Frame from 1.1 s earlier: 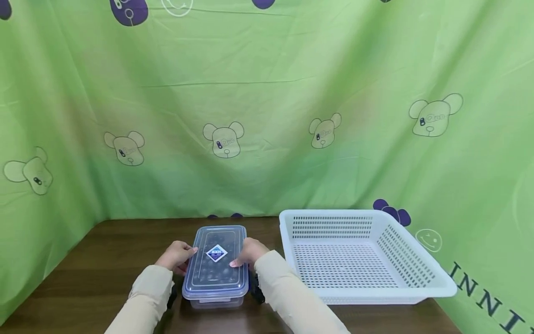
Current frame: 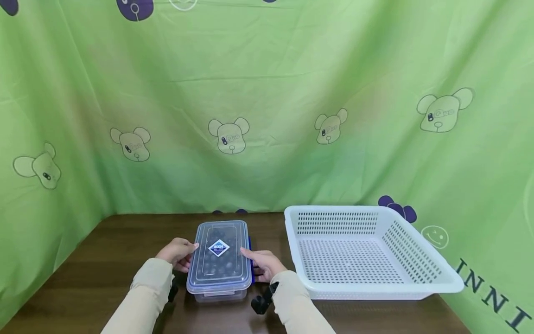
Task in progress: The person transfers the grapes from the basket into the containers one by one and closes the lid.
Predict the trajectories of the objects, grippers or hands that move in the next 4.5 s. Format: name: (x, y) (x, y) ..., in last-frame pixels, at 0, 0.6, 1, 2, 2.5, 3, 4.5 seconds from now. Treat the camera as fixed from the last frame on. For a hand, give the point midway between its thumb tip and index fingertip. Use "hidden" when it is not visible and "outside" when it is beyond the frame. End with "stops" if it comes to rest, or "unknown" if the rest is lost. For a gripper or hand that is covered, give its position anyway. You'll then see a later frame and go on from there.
right hand: (254, 255) (262, 249) stops

